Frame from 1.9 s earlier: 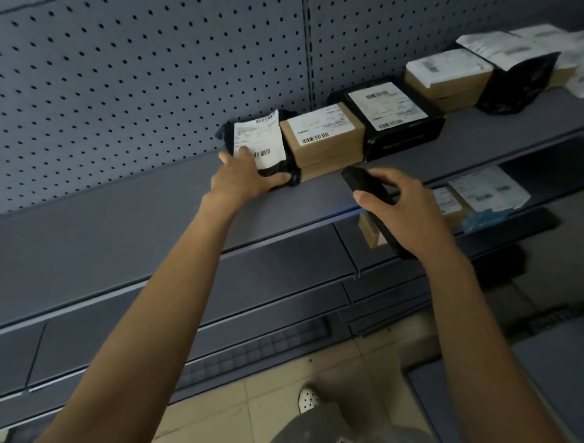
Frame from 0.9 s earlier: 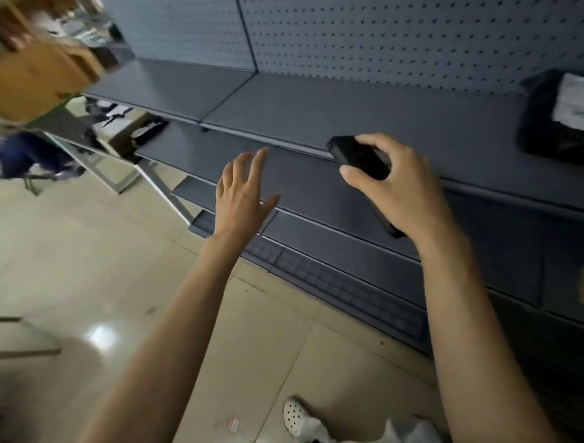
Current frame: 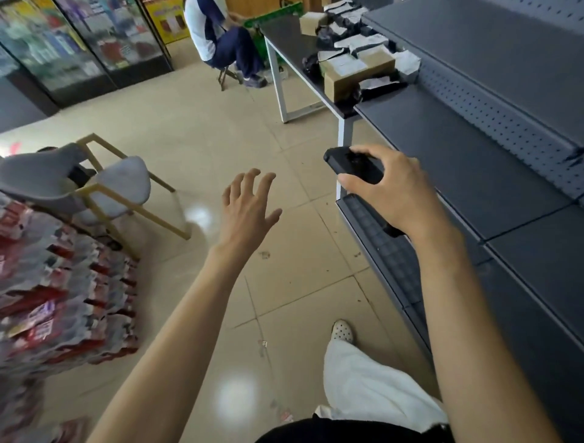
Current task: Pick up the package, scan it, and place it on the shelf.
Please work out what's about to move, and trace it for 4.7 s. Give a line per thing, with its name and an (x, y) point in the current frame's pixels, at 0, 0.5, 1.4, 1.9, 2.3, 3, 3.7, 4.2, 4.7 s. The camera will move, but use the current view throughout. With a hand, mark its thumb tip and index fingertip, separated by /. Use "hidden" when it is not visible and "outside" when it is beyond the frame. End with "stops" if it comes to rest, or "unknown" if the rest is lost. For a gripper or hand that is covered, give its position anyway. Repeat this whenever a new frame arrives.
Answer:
black handheld scanner: (360, 178) (306, 84) (289, 25) outside outside outside outside outside outside
small brown cardboard box: (313, 23) (313, 23) (313, 23) (313, 23) (313, 23) (314, 22) outside outside outside
left hand: (276, 210)/(269, 176) (261, 131)/(253, 108) (263, 45)/(264, 30) (284, 4)/outside (300, 9)/(307, 0) (302, 24)/(313, 14) outside outside outside
right hand: (342, 173)/(352, 148) (293, 79)/(300, 68) (281, 20)/(289, 19) outside outside outside outside outside outside

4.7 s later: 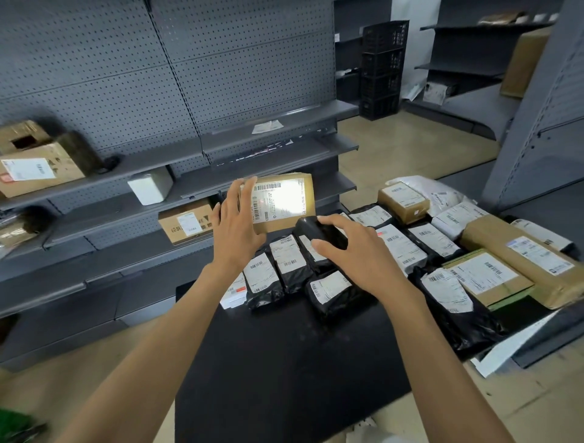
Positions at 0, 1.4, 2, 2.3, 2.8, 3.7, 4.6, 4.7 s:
black handheld scanner: (326, 236) outside hidden outside outside outside outside outside
small brown cardboard box: (281, 201) outside outside outside outside outside outside outside
left hand: (265, 234)/(252, 181) (570, 301)/(579, 248) outside outside outside outside outside outside
right hand: (315, 239)/(320, 215) outside unknown

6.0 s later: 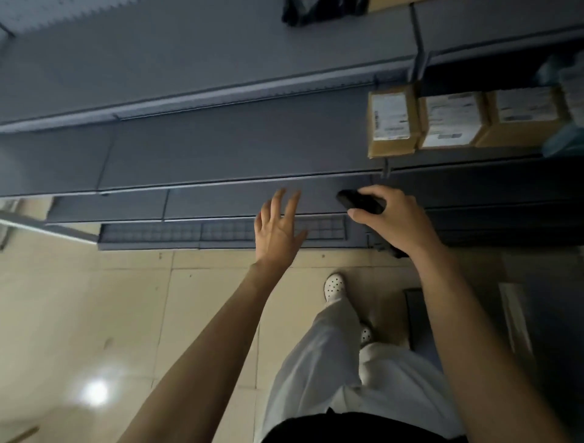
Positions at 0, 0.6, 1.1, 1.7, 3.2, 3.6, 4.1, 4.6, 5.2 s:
black handheld scanner: (367, 209) (119, 324) outside outside outside outside outside outside outside
left hand: (306, 230)/(295, 192) (117, 373)/(97, 349) outside outside outside outside outside outside outside
right hand: (350, 211)/(357, 191) (95, 345)/(98, 312) outside outside outside outside outside outside outside

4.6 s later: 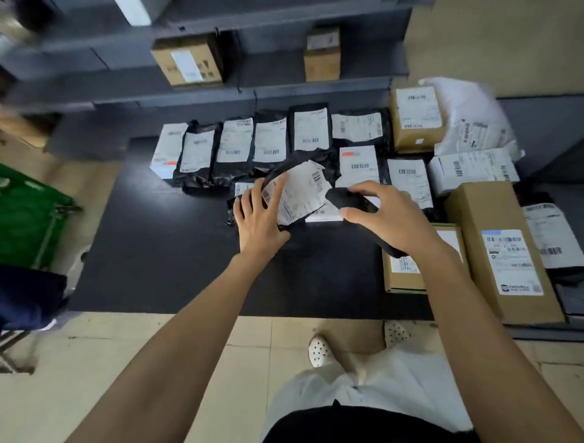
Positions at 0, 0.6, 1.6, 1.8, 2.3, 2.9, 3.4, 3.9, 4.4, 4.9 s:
black handheld scanner: (358, 210) (384, 127) (377, 182) (383, 192) (400, 208) (421, 245) outside outside hidden hidden
crumpled black plastic parcel: (294, 192) (304, 74) (299, 123) (303, 133) (306, 144) (329, 172) (535, 234) outside hidden hidden
left hand: (283, 235)/(278, 177) (275, 123)/(281, 37) (274, 166)/(279, 96) (278, 175)/(284, 107) (283, 183)/(283, 118) (303, 210)/(309, 151) (440, 252)/(479, 188) outside outside unknown
right hand: (340, 208)/(344, 188) (362, 122)/(371, 94) (360, 175)/(363, 154) (368, 183)/(370, 163) (388, 198)/(388, 176) (398, 235)/(403, 213) outside outside unknown

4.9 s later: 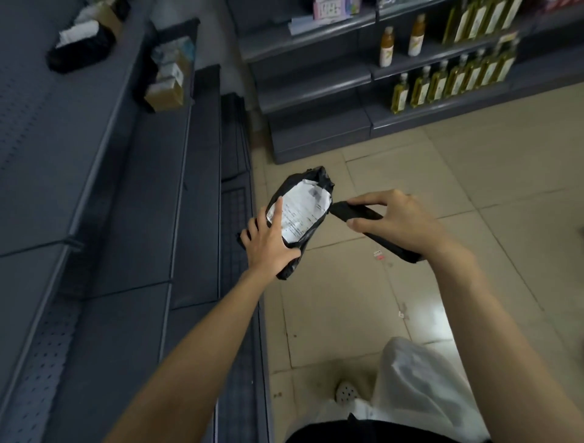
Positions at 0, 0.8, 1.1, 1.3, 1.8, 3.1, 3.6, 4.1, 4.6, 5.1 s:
black handheld scanner: (370, 227) (282, 63) (233, 53) (209, 60) (183, 68) (209, 101) (298, 155) (281, 371) outside outside
crumpled black plastic parcel: (297, 212) (242, 51) (191, 43) (168, 46) (148, 57) (183, 45) hidden hidden hidden hidden
left hand: (300, 250)/(278, 196) (258, 121)/(231, 96) (215, 111)/(188, 93) (200, 112)/(172, 102) (185, 116)/(166, 122) (244, 154)/(223, 163) (364, 201)/(366, 215) (400, 411)/outside outside outside
right hand: (349, 220)/(346, 199) (270, 63)/(266, 61) (221, 53)/(218, 52) (199, 61)/(197, 61) (176, 70)/(172, 73) (214, 100)/(202, 111) (311, 148)/(305, 169) (303, 374)/(297, 425) outside outside

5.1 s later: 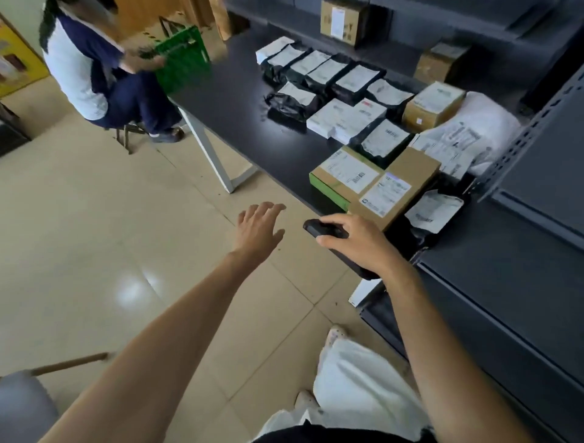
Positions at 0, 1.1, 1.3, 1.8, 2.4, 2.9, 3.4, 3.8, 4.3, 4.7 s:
black handheld scanner: (336, 239) (355, 166) (344, 161) (324, 104) (324, 75) (319, 76) (336, 147) (352, 245) outside outside
flat cardboard box with green sides: (345, 175) (349, 170) (348, 166) (326, 86) (323, 60) (319, 63) (357, 108) (381, 217) outside outside
left hand: (283, 228)/(282, 204) (333, 165)/(320, 170) (332, 164)/(322, 160) (321, 72)/(325, 64) (319, 35)/(327, 24) (316, 35)/(326, 29) (356, 73)/(364, 69) (384, 184)/(399, 182) outside outside
right hand: (318, 238)/(319, 218) (345, 156)/(355, 152) (337, 151)/(349, 149) (315, 95)/(336, 88) (315, 65)/(337, 58) (311, 67)/(333, 59) (331, 134)/(357, 132) (346, 230)/(378, 231) outside unknown

